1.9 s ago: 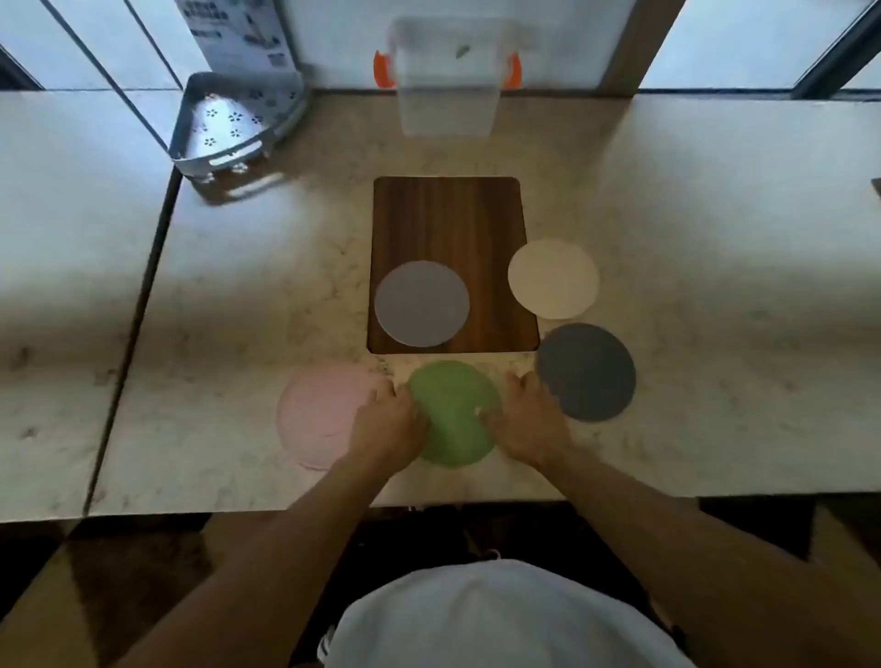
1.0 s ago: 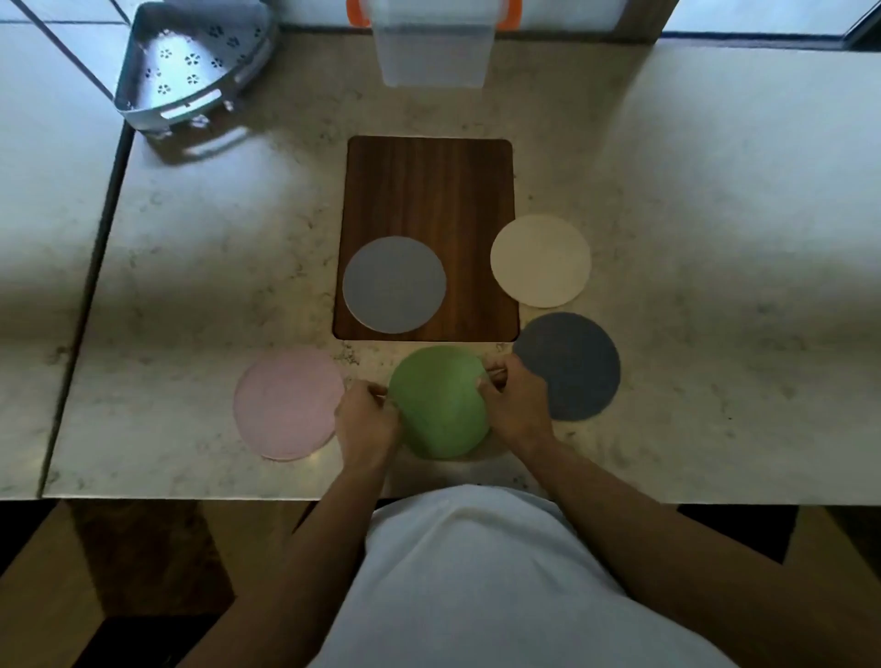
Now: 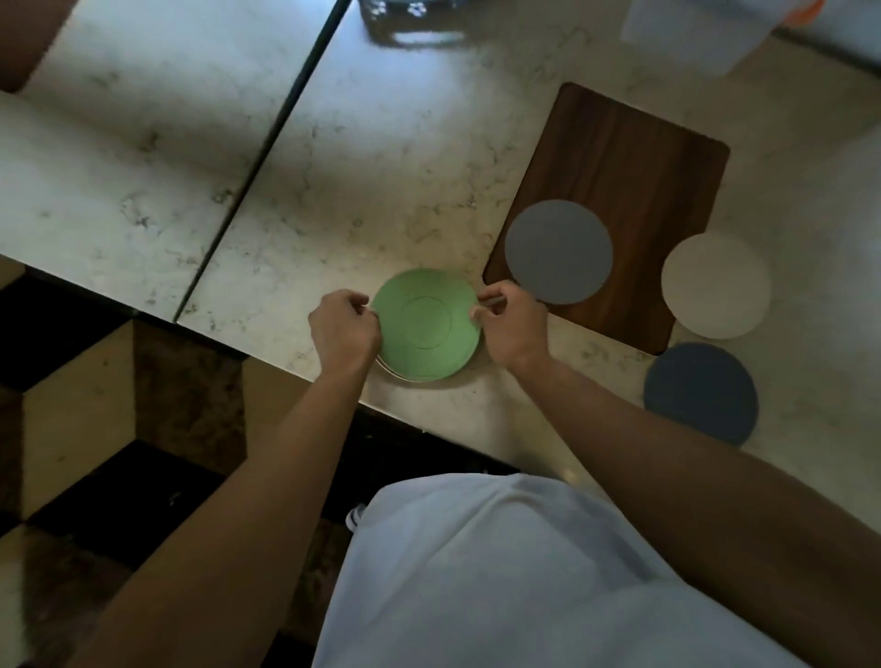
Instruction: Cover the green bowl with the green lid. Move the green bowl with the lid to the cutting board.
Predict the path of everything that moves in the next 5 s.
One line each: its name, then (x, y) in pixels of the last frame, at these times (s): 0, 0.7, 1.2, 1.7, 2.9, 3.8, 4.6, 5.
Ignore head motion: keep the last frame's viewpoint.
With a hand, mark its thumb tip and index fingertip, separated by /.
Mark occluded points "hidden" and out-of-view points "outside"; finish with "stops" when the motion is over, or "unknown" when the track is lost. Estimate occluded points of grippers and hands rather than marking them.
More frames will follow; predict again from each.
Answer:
green saucer: (425, 324) (419, 326) (423, 324) (421, 327) (710, 398) (708, 400) (733, 349) (734, 288)
left hand: (366, 312)/(367, 300) (365, 309)/(368, 301) (367, 305)/(371, 301) (373, 309)/(370, 307) (661, 366)/(660, 362) (668, 375)/(660, 371) (687, 316)/(681, 305) (684, 264)/(679, 255)
right hand: (473, 311)/(478, 300) (470, 316)/(472, 306) (469, 316)/(477, 304) (469, 316)/(477, 306) (769, 401)/(765, 393) (746, 407)/(762, 406) (792, 346)/(789, 338) (791, 288)/(784, 278)

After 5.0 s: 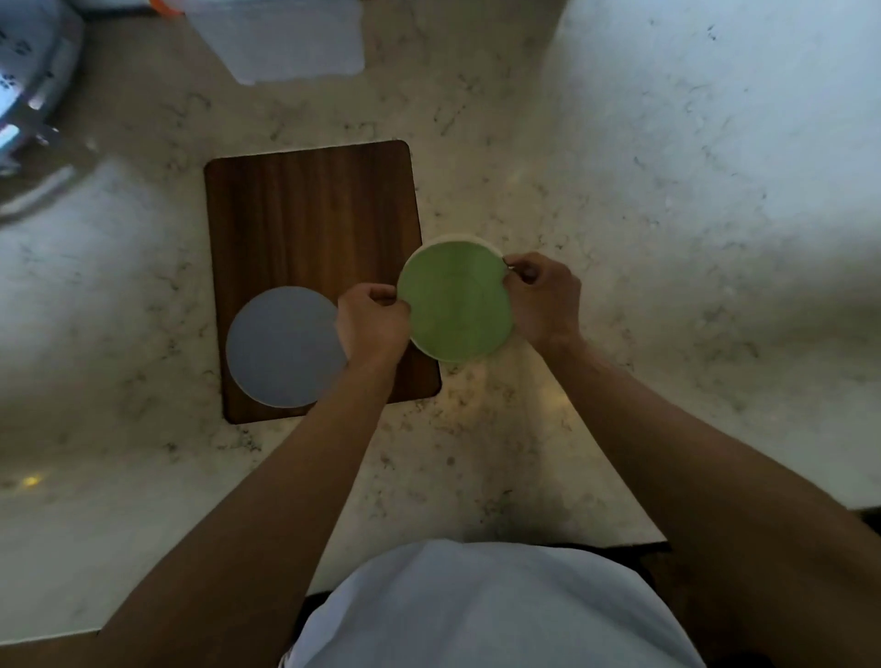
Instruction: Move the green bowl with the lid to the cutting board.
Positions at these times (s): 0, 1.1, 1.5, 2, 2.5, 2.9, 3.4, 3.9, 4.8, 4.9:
green saucer: (457, 300) (456, 294) (456, 294) (445, 319) (290, 358) (274, 350) (284, 348) (285, 350) (293, 358) (296, 357)
left hand: (402, 300)/(396, 291) (404, 297)/(399, 290) (405, 304)/(408, 310) (389, 328)/(395, 318) (230, 384)/(237, 373) (212, 375)/(218, 362) (222, 365)/(226, 363) (229, 368)/(239, 367) (238, 363)/(246, 348) (238, 363)/(247, 348)
right hand: (510, 270)/(503, 260) (505, 270)/(508, 256) (497, 273)/(510, 259) (490, 290)/(484, 281) (338, 318)/(329, 310) (328, 310)/(332, 296) (321, 321)/(332, 308) (319, 322)/(333, 308) (341, 328)/(344, 321) (341, 328)/(346, 319)

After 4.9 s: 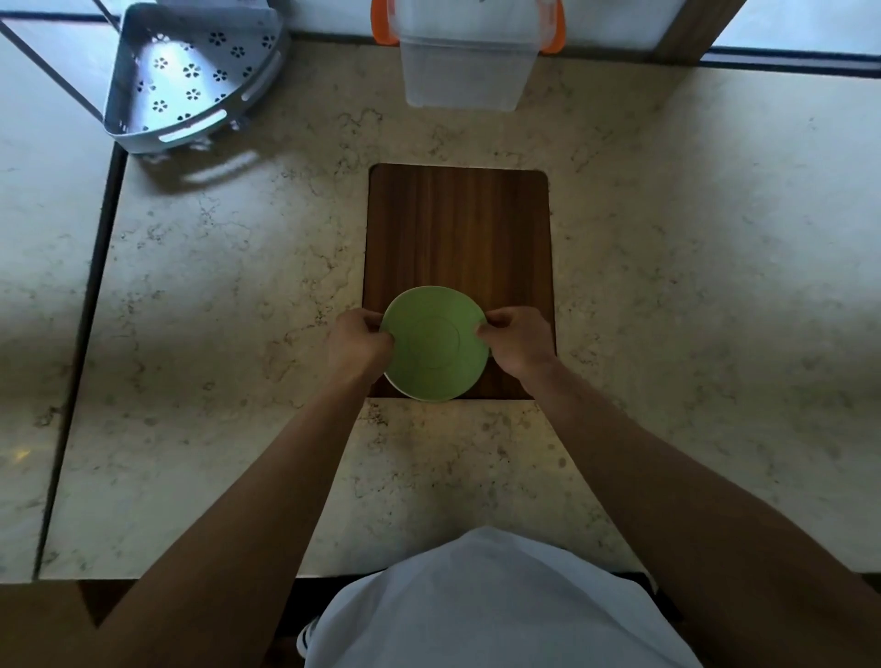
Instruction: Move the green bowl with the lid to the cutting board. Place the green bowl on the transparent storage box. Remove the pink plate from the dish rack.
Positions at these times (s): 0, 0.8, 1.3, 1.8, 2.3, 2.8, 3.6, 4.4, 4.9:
green saucer: (435, 343) (449, 230) outside outside outside outside outside stops
left hand: (388, 339)/(398, 326) (400, 216)/(396, 218) outside outside outside outside outside outside outside
right hand: (479, 322)/(479, 316) (492, 208)/(493, 204) outside outside outside outside outside outside outside

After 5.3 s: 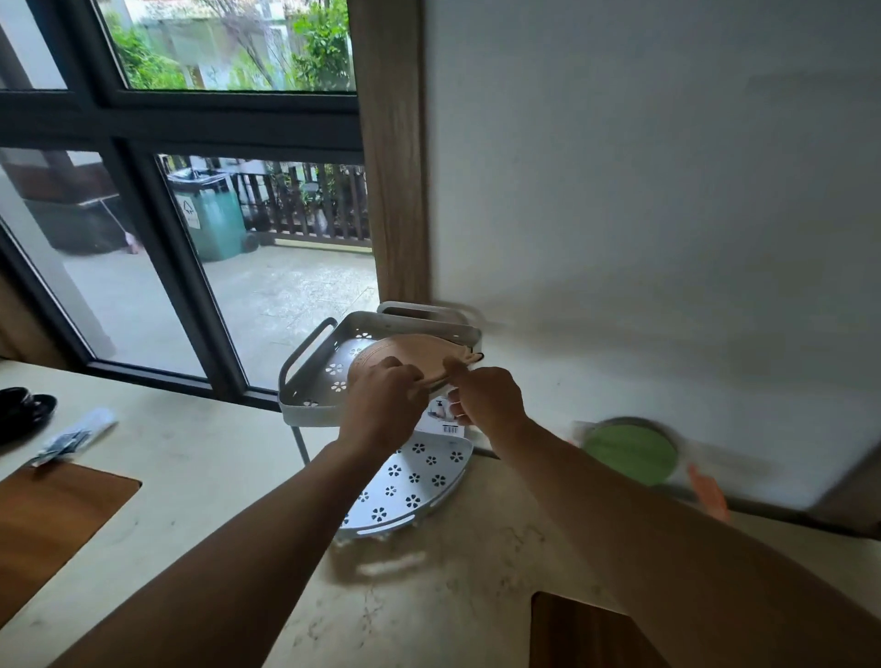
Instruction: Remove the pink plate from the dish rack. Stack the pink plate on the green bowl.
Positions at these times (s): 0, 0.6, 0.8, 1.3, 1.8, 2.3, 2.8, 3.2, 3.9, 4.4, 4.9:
pink apple-shaped plate: (409, 361) (446, 350) (483, 347) (596, 446) (646, 490) (647, 461) (643, 433) (628, 451) (625, 465) stops
left hand: (424, 386)/(424, 380) (446, 377)/(445, 368) (491, 379)/(479, 365) (571, 405)/(554, 339) (633, 442)/(636, 420) (636, 413)/(639, 412) (635, 389)/(638, 379) (618, 409)/(621, 402) (608, 427)/(607, 419) (612, 425)/(617, 410) (613, 435)/(623, 423)
right hand: (443, 361)/(448, 391) (469, 347)/(457, 356) (500, 333)/(490, 341) (646, 391)/(631, 396) (702, 436)/(688, 441) (693, 415)/(684, 416) (690, 396)/(680, 396) (666, 417)/(658, 415) (659, 433)/(656, 422) (659, 436)/(661, 421) (653, 438)/(656, 423)

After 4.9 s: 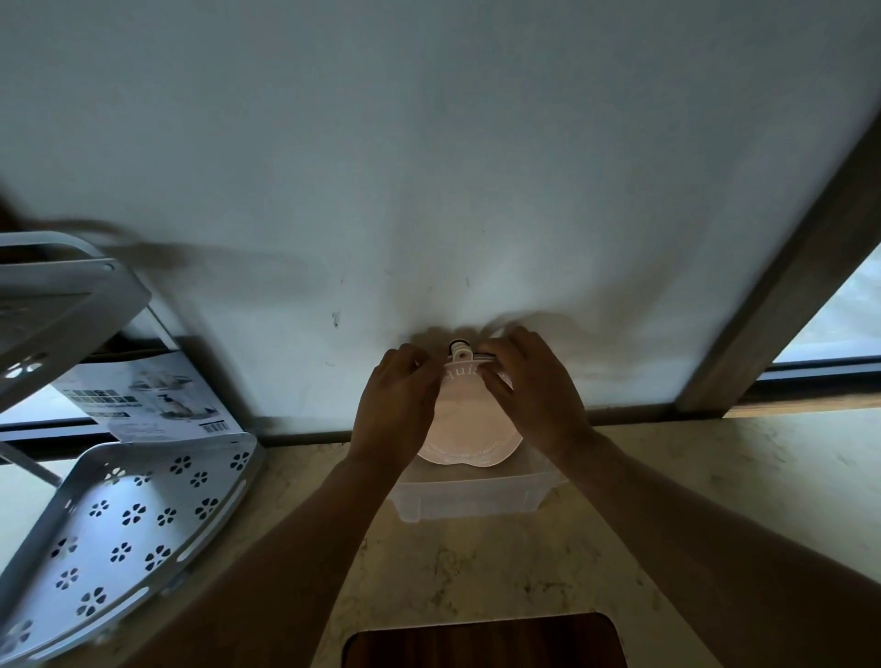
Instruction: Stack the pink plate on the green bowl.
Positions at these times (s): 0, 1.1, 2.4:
left hand: (430, 381)/(441, 361) (402, 387)/(423, 350) (436, 388)/(429, 351)

